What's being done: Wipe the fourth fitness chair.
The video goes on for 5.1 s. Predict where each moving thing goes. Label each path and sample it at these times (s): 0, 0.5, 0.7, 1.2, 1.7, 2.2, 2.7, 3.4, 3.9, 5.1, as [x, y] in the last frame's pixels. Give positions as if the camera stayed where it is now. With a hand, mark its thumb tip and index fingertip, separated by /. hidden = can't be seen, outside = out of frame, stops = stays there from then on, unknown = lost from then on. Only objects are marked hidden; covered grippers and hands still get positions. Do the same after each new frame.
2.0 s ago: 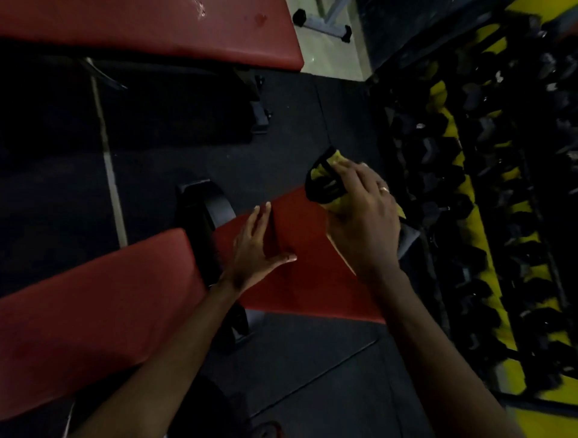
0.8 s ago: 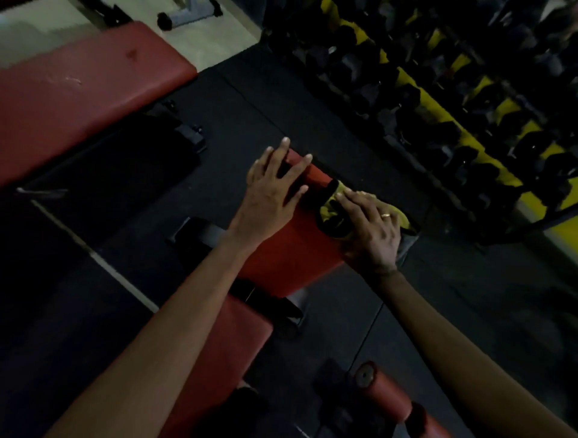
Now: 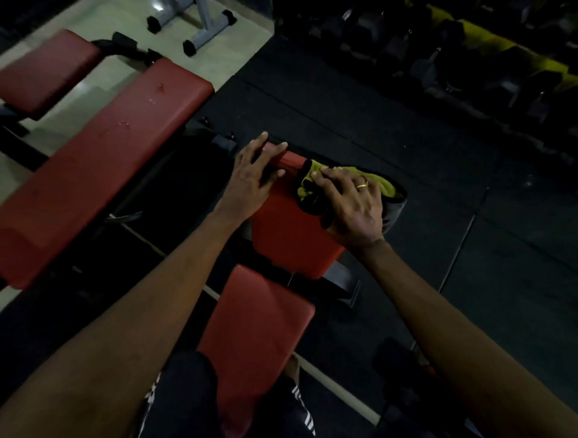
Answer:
yellow and black cleaning cloth: [348, 191] [346, 192] [339, 190] [343, 196] [297, 238] [324, 216] [333, 221] [346, 235] [318, 219] [267, 212]
left hand: [280, 173]/[282, 145] [280, 172]/[286, 145] [278, 170]/[295, 144] [279, 168]/[297, 145] [305, 173]/[333, 156] [303, 173]/[331, 155] [340, 188]/[375, 187] [351, 190]/[382, 187] [349, 187]/[379, 185] [299, 181]/[330, 167]
right hand: [331, 204]/[322, 171] [315, 204]/[326, 171] [305, 198]/[331, 169] [309, 191]/[344, 175] [313, 237]/[332, 247] [342, 214]/[362, 225] [354, 218]/[370, 224] [379, 223]/[386, 229] [327, 220]/[342, 240] [271, 213]/[281, 234]

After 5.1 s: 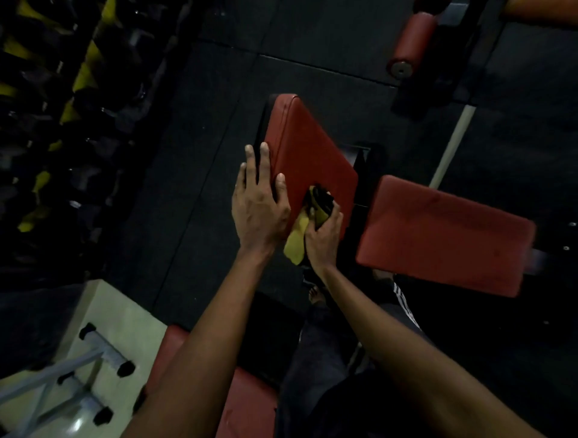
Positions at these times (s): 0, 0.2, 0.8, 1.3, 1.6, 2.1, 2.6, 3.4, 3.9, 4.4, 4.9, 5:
yellow and black cleaning cloth: [309, 221] [316, 221] [323, 230] [333, 221] [324, 171] [338, 158] [334, 188] [313, 238] [316, 241] [333, 238] [336, 182] [330, 169]
left hand: [281, 178]/[261, 148] [280, 183]/[259, 156] [279, 218]/[248, 199] [276, 216]/[246, 196] [298, 154]/[266, 121] [300, 147]/[270, 114] [283, 207]/[243, 187] [285, 226]/[237, 223] [286, 227]/[252, 223] [284, 225]/[243, 226] [297, 200]/[248, 199] [294, 202]/[245, 211]
right hand: [310, 215]/[328, 203] [320, 210]/[337, 205] [327, 220]/[345, 217] [336, 211]/[343, 201] [322, 148]/[332, 137] [331, 133]/[334, 132] [337, 176]/[350, 164] [318, 235]/[332, 216] [319, 241]/[333, 229] [339, 221]/[348, 217] [338, 162]/[346, 151] [333, 154]/[340, 137]

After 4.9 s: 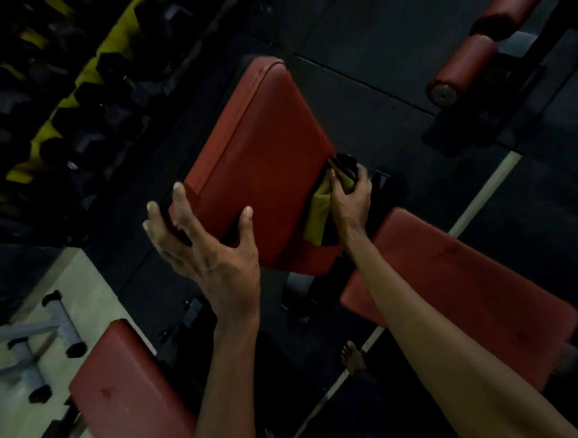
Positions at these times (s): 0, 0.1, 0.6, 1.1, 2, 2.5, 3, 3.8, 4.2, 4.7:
yellow and black cleaning cloth: [327, 199] [322, 180] [340, 198] [318, 252] [315, 257] [320, 262] [357, 227] [411, 280] [428, 270] [421, 237]
left hand: [251, 207]/[178, 189] [248, 209]/[172, 205] [259, 236]/[189, 254] [266, 235]/[211, 236] [274, 260]/[214, 259] [279, 256]/[232, 251] [287, 259]/[234, 262] [341, 308]/[325, 291] [378, 283]/[360, 267] [387, 259]/[364, 246]
right hand: [333, 174]/[347, 163] [328, 162]/[343, 143] [347, 176]/[357, 168] [328, 238]/[344, 229] [320, 253]/[341, 238] [328, 250]/[345, 237] [361, 216]/[376, 214] [407, 276]/[404, 252] [419, 276]/[414, 252] [411, 236]/[414, 213]

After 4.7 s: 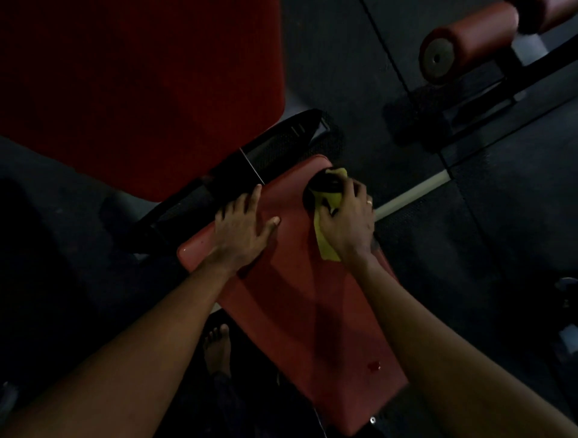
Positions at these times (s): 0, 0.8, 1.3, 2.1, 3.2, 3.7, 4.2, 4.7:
yellow and black cleaning cloth: [332, 208] [245, 233] [208, 245] [306, 259] [349, 221] [364, 251] [387, 296] [407, 363]
left hand: [274, 217]/[253, 187] [192, 272]/[176, 242] [144, 287]/[146, 273] [214, 262]/[204, 216] [291, 221]/[271, 175] [333, 221]/[350, 189] [337, 241]/[364, 219] [364, 284]/[385, 252]
right hand: [321, 200]/[341, 171] [234, 229]/[238, 194] [188, 259]/[190, 228] [284, 267]/[301, 238] [338, 213]/[359, 196] [343, 238]/[375, 229] [367, 274]/[395, 269] [411, 341]/[433, 347]

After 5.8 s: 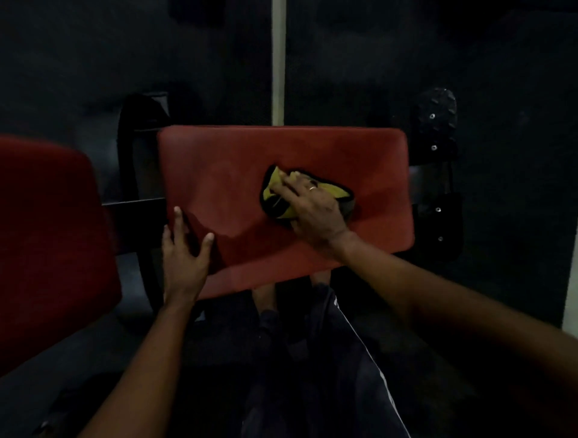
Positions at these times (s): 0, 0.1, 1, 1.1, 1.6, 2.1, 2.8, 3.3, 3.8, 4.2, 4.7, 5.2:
yellow and black cleaning cloth: [303, 194] [303, 183] [234, 216] [232, 191] [236, 267] [245, 288] [253, 286] [275, 260] [302, 238] [333, 215] [303, 229] [344, 248]
left hand: [211, 236]/[175, 211] [207, 244]/[172, 218] [200, 274]/[172, 250] [200, 275]/[173, 251] [170, 277]/[174, 259] [185, 261]/[180, 259] [219, 261]/[198, 227] [242, 187]/[243, 153] [266, 155]/[260, 121] [270, 154]/[268, 120] [268, 155]/[268, 120] [296, 154]/[288, 122]
right hand: [299, 212]/[280, 181] [295, 196]/[279, 166] [221, 226]/[203, 198] [215, 198]/[205, 165] [243, 276]/[212, 253] [241, 311]/[213, 288] [241, 306]/[233, 267] [254, 271]/[271, 239] [282, 252]/[294, 221] [302, 217]/[327, 195] [279, 238]/[303, 207] [328, 255]/[349, 232]

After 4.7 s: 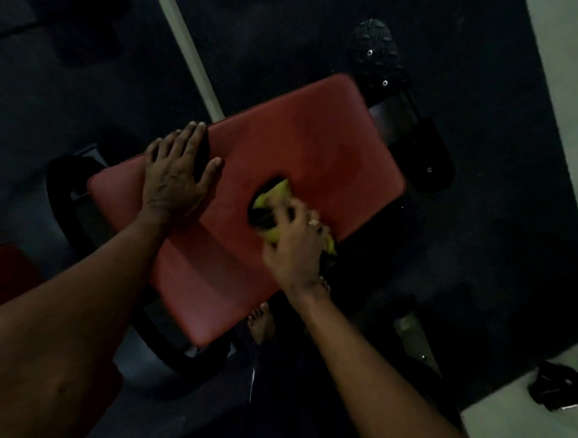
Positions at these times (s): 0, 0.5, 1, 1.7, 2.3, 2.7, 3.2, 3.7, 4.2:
yellow and black cleaning cloth: [285, 219] [337, 221] [342, 177] [350, 115] [392, 158] [365, 218] [322, 261] [491, 330] hidden
left hand: [214, 159]/[197, 123] [243, 145]/[220, 116] [259, 138]/[232, 108] [304, 121]/[285, 85] [305, 123]/[287, 88] [295, 133]/[277, 95] [248, 167]/[230, 125] [309, 217]/[299, 127] unknown
right hand: [265, 241]/[274, 197] [324, 235]/[334, 201] [331, 179]/[335, 145] [338, 102]/[348, 75] [393, 144]/[405, 135] [375, 209]/[393, 215] [333, 248]/[358, 247] [532, 297]/[554, 271] unknown

